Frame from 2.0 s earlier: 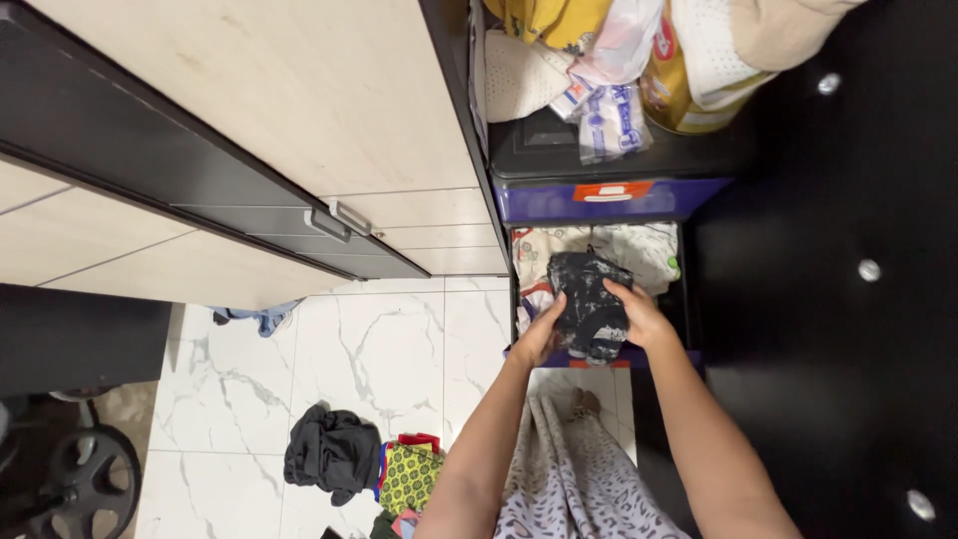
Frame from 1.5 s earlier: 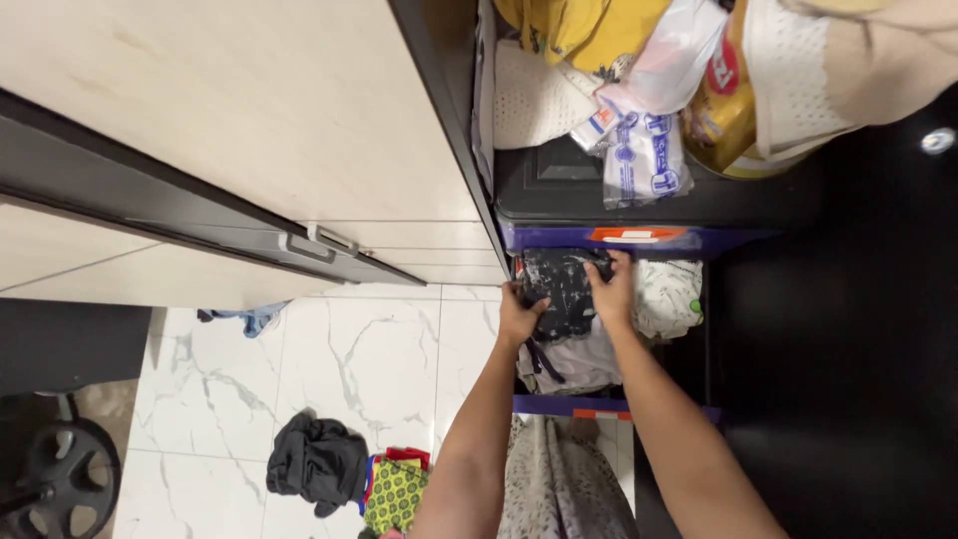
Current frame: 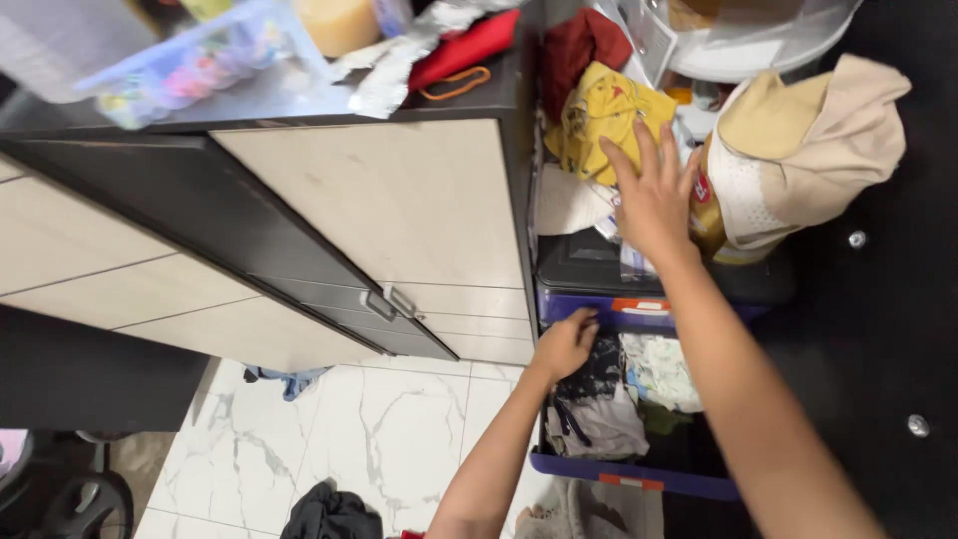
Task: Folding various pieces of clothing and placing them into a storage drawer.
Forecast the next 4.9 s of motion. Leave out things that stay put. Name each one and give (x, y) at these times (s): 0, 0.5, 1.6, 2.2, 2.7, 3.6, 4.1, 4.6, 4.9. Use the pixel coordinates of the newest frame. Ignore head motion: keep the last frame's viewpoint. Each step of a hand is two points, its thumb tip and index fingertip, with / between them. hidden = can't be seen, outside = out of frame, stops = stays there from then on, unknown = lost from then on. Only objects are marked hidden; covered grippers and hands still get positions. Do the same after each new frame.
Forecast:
yellow printed garment: (606, 120) (589, 76) (598, 425) (602, 416) (579, 410) (569, 422) stops
red garment: (581, 52) (581, 52) (581, 52) (581, 52) (581, 52) (581, 52) outside (564, 286) (563, 342)
left hand: (592, 327)/(593, 313) (592, 293)/(590, 275) (559, 383)/(607, 390) (564, 402)/(562, 398) (550, 432)/(558, 397) (606, 327)/(583, 309) (591, 257)/(594, 244) (511, 254)/(537, 241) (548, 319)/(557, 304)
right hand: (615, 196)/(614, 140) (656, 91)/(636, 53) (613, 396)/(644, 364) (637, 413)/(660, 385) (603, 436)/(584, 410) (575, 138)/(563, 118) outside (599, 298)/(616, 255) (585, 347)/(588, 319)

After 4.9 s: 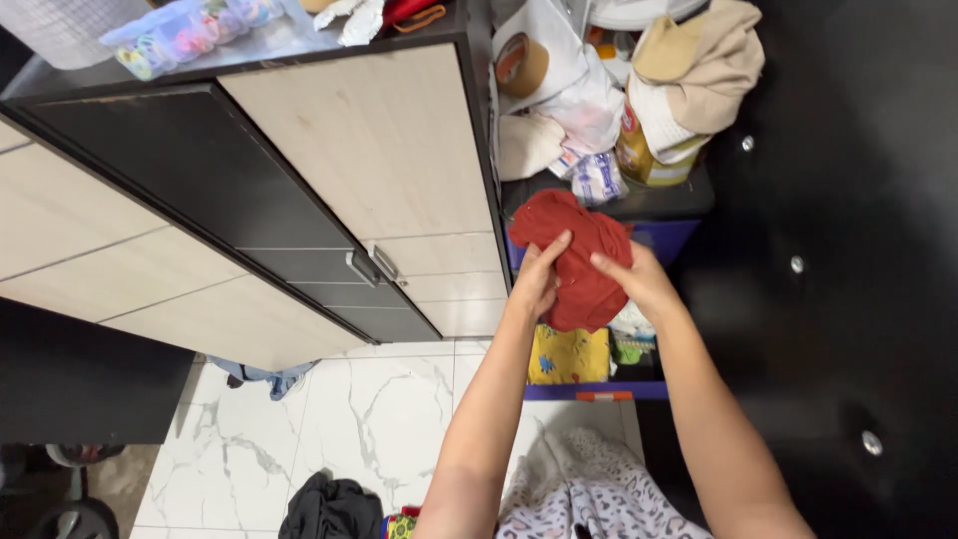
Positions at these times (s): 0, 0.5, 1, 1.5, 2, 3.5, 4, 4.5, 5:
red garment: (575, 258) (609, 291) (626, 286) (626, 288) (618, 292) (632, 297) (639, 315) (615, 288) (576, 361)
left hand: (561, 235)/(566, 225) (559, 269)/(558, 254) (588, 270)/(618, 286) (579, 256)/(576, 253) (565, 241)/(547, 230) (588, 276)/(584, 266) (617, 298)/(627, 292) (605, 281)/(610, 275) (566, 371)/(537, 345)
right hand: (597, 254)/(594, 235) (677, 266)/(668, 256) (663, 239)/(650, 219) (697, 246)/(716, 235) (674, 265)/(686, 234) (643, 266)/(632, 259) (646, 270)/(632, 263) (695, 297)/(630, 291) (597, 355)/(611, 337)

